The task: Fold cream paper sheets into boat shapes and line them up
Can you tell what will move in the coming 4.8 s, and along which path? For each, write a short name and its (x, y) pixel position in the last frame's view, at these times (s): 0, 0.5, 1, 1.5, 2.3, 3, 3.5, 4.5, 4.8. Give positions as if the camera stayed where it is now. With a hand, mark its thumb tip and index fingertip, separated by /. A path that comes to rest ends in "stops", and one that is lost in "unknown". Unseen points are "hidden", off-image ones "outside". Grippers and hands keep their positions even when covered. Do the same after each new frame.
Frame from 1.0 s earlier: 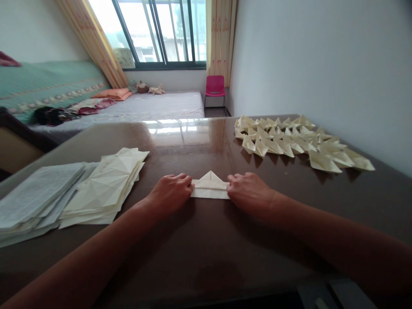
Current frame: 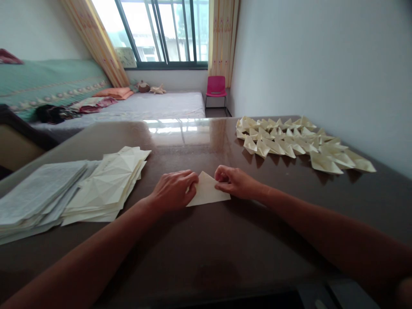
cream origami paper: (207, 190) (205, 184) (208, 182) (209, 182) (209, 182) (212, 181) (213, 182) (214, 180) (209, 177)
left hand: (195, 186)/(196, 183) (202, 176)/(199, 177) (201, 188)/(204, 183) (200, 189)/(198, 195) (199, 187)/(210, 180) (199, 195)/(204, 190) (205, 186)/(213, 175) (206, 191)/(207, 189) (205, 189)/(213, 183)
right hand: (217, 188)/(217, 183) (208, 187)/(211, 173) (218, 181)/(216, 180) (224, 187)/(225, 189) (223, 183)/(216, 184) (232, 188)/(232, 190) (221, 184)/(224, 183) (223, 191)/(224, 183) (224, 182)/(222, 181)

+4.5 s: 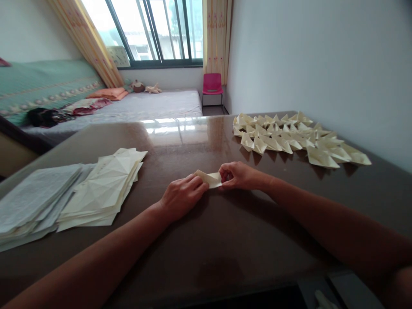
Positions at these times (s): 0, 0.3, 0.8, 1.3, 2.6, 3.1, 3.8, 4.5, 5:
cream origami paper: (212, 179) (207, 176) (207, 177) (207, 177) (206, 181) (203, 177) (202, 177) (204, 181) (206, 187)
left hand: (204, 190)/(205, 188) (203, 188)/(211, 182) (206, 188)/(209, 184) (201, 180)/(206, 171) (203, 183)/(211, 170) (200, 178)/(203, 160) (199, 177)/(203, 163) (201, 180)/(206, 165) (202, 179)/(207, 167)
right hand: (221, 189)/(222, 182) (222, 180)/(220, 179) (219, 184)/(217, 185) (216, 176)/(216, 176) (215, 181)/(213, 178) (216, 175)/(218, 169) (214, 179)/(211, 177) (219, 182)/(225, 188) (220, 171)/(226, 179)

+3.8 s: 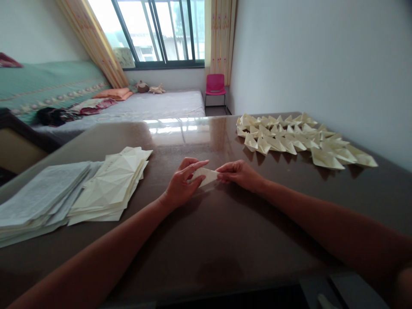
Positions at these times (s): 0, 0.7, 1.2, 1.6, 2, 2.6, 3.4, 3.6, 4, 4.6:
cream origami paper: (207, 176) (208, 179) (209, 185) (209, 183) (215, 176) (211, 183) (211, 172) (212, 174) (210, 176) (208, 179)
left hand: (204, 176)/(207, 161) (206, 178)/(211, 163) (206, 178)/(211, 166) (215, 190)/(218, 185) (207, 190)/(213, 191) (216, 196)/(210, 184) (210, 184)/(213, 175) (213, 190)/(215, 178) (211, 184)/(213, 171) (196, 182)/(211, 172)
right hand: (218, 177)/(215, 176) (222, 181)/(229, 187) (224, 170)/(229, 178) (220, 182)/(226, 193) (225, 167)/(229, 175) (219, 183)/(218, 182) (221, 175)/(215, 174) stops

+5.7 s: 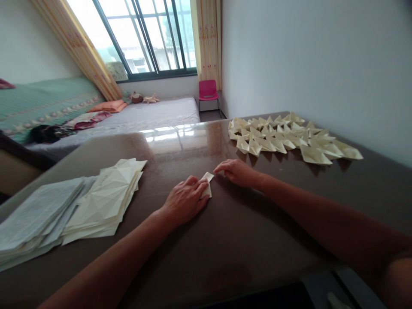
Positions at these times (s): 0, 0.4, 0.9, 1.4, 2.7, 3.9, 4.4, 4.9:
cream origami paper: (206, 184) (206, 182) (204, 180) (200, 180) (202, 175) (202, 171) stops
left hand: (208, 197)/(208, 184) (206, 195)/(209, 184) (197, 186)/(202, 182) (198, 181)/(201, 187) (187, 174)/(192, 178) (190, 176)/(188, 171) (188, 173)/(189, 170) (193, 175)/(188, 176)
right hand: (225, 173)/(210, 174) (216, 179)/(209, 179) (212, 177)/(207, 179) (214, 182)/(209, 182) (218, 175)/(221, 179) stops

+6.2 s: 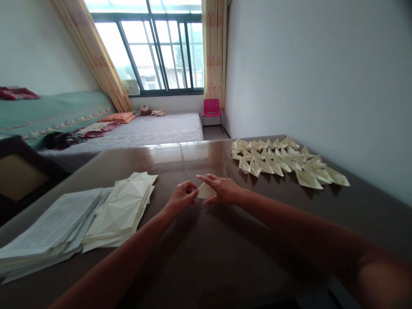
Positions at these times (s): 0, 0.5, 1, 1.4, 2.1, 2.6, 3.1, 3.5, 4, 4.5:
left hand: (202, 190)/(198, 191) (203, 182)/(203, 178) (201, 186)/(205, 176) (200, 186)/(202, 180) (196, 190)/(202, 191) (199, 192)/(206, 191) (202, 197)/(207, 193) (202, 196)/(206, 195) (203, 197)/(208, 195) (200, 193)/(204, 193)
right hand: (207, 201)/(200, 177) (202, 192)/(198, 181) (207, 186)/(201, 178) (206, 185)/(204, 180) (216, 189)/(210, 188) (216, 189)/(210, 189) (216, 189)/(211, 189) (213, 188)/(201, 184) (212, 188)/(201, 184) (214, 185)/(204, 181)

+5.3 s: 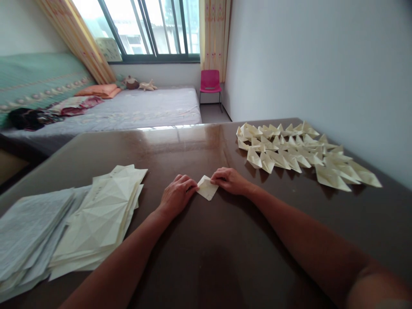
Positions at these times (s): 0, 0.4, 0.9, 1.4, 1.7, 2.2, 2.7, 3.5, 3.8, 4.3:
cream origami paper: (207, 188) (207, 188) (207, 190) (207, 188) (207, 191) (204, 180) (203, 177) (206, 182) stops
left hand: (198, 188)/(196, 190) (199, 183)/(193, 187) (199, 190)/(208, 182) (195, 195)/(202, 189) (199, 192)/(201, 192) (198, 183)/(195, 183) (200, 184)/(197, 175) (199, 182)/(202, 180) (199, 182)/(201, 179) (200, 191)/(207, 183)
right hand: (212, 182)/(211, 185) (212, 181)/(211, 178) (213, 185)/(205, 179) (219, 189)/(216, 187) (210, 187)/(215, 183) (207, 180)/(209, 168) (208, 181)/(208, 181) (213, 181)/(213, 180) (213, 182)/(213, 178) (214, 189)/(208, 182)

